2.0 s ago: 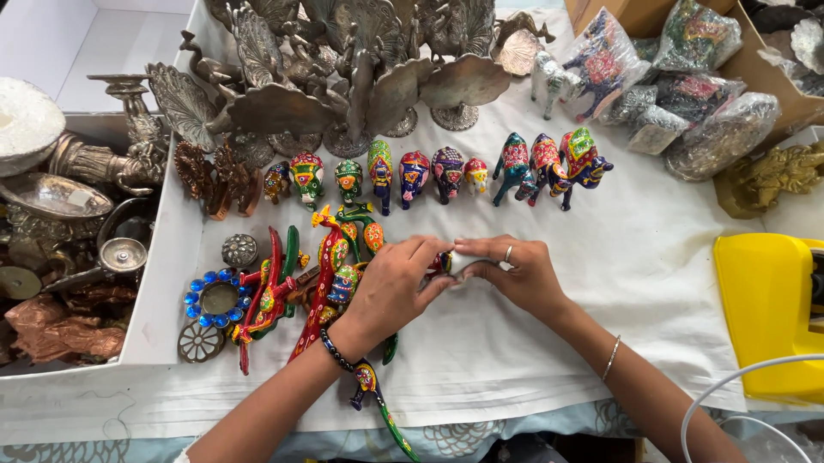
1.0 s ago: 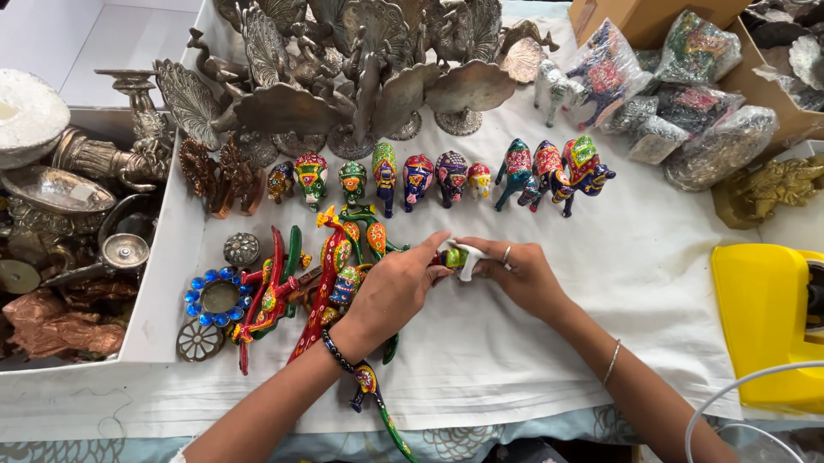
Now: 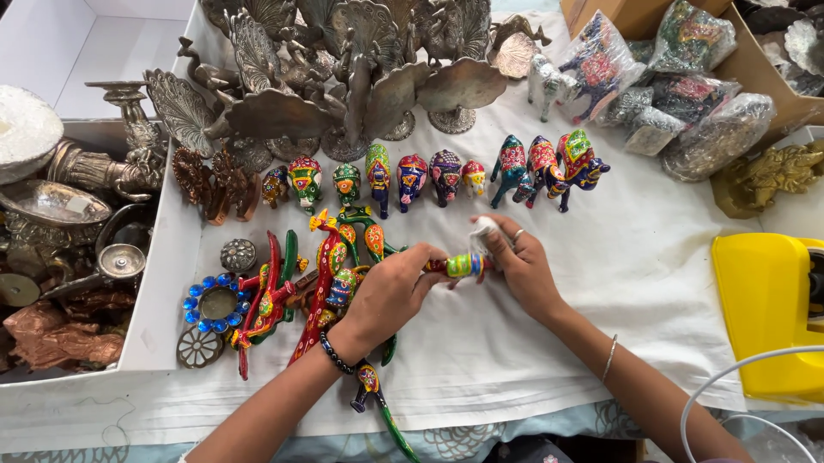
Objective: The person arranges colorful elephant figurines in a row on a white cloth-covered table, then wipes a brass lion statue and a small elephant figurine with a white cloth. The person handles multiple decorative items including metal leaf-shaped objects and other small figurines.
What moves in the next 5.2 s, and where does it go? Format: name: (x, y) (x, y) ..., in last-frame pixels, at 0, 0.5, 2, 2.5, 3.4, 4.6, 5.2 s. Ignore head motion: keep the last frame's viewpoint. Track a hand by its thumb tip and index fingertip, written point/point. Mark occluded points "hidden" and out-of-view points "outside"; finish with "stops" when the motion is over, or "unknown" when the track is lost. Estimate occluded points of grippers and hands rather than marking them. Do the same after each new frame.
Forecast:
small red painted elephant figurine: (461, 265) (438, 258) (455, 252) (451, 242) (441, 240) (451, 231) (445, 206)
small white wiping cloth: (483, 230) (451, 268) (476, 240) (485, 244) (474, 244) (468, 255) (470, 239)
left hand: (448, 283)/(442, 263) (439, 273)/(437, 225) (436, 269)/(432, 268) (433, 264)/(423, 268) (427, 259)/(425, 265) (437, 261)/(433, 229) (441, 257)/(454, 202)
right hand: (490, 234)/(471, 232) (459, 281)/(443, 247) (486, 238)/(466, 236) (469, 259)/(454, 260) (478, 254)/(477, 237) (476, 254)/(463, 231) (474, 235)/(457, 219)

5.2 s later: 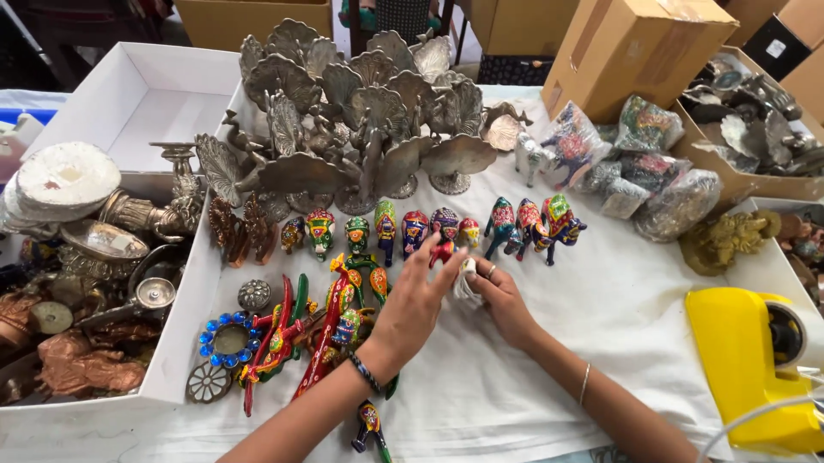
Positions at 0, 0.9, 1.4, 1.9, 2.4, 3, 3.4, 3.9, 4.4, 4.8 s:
small red painted elephant figurine: (444, 247) (457, 269) (605, 218) (592, 228) (583, 226) (591, 228) stops
small white wiping cloth: (466, 279) (491, 289) (620, 225) (602, 233) (600, 235) (623, 222) (492, 307) (486, 294) (510, 271) (509, 272)
green painted peacock figurine: (377, 282) (377, 282) (377, 282) (377, 282) (377, 282) (377, 282) (377, 282) (377, 282) (398, 298) (394, 296)
left hand: (440, 292)/(451, 242) (455, 299)/(467, 257) (454, 291)/(447, 246) (455, 289)/(455, 254) (459, 296)/(463, 270) (390, 398)/(405, 408) (423, 415)/(429, 411) (509, 368)/(507, 354) (434, 336)/(450, 323) (406, 361)/(422, 357)
right hand: (470, 274)/(455, 261) (496, 282)/(485, 284) (613, 223)/(623, 220) (592, 234)/(605, 241) (600, 217)/(612, 230) (649, 205)/(638, 216) (504, 301)/(506, 307) (491, 264)/(479, 286) (513, 249)/(502, 268) (510, 248)/(501, 267)

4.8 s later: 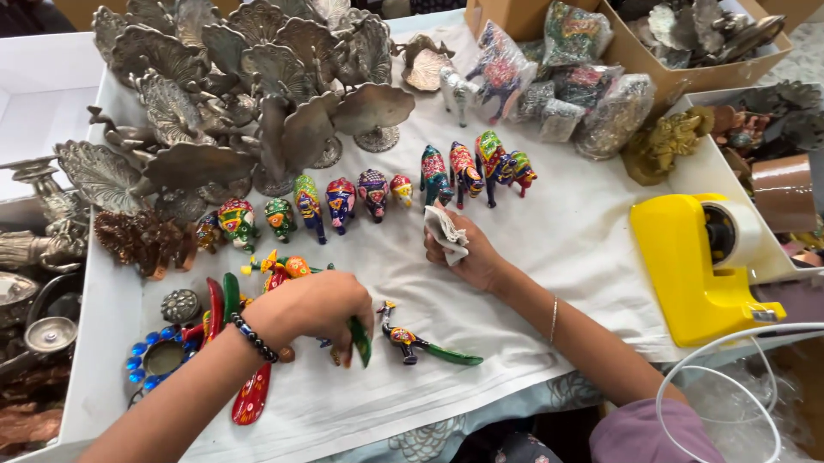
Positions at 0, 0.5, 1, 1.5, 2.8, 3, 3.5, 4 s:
small white wiping cloth: (445, 234) (438, 240) (426, 337) (421, 346) (422, 346) (420, 345) hidden hidden
green painted peacock figurine: (322, 286) (308, 271) stops
left hand: (345, 352)/(364, 343) (364, 373)/(331, 355) (377, 337)/(378, 323) (378, 323)/(375, 320) (378, 323)/(368, 323) (376, 329)/(368, 326) (369, 328)/(373, 318) (372, 321)/(376, 321)
right hand: (443, 208)/(437, 231) (436, 209)/(431, 237) (427, 353)/(426, 330) (428, 368)/(435, 343) (429, 361)/(439, 343) (424, 358)/(439, 342) (418, 352)/(438, 340) (418, 352)/(440, 340)

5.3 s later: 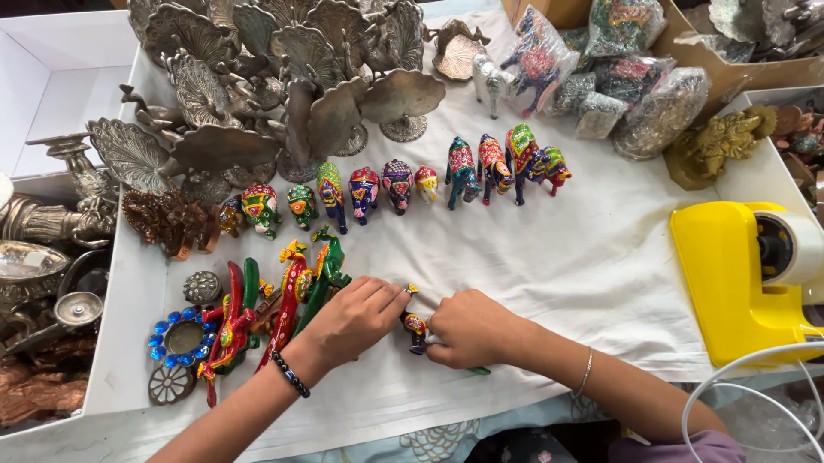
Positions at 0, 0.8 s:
left hand: (391, 315)/(404, 294) (376, 286)/(382, 272)

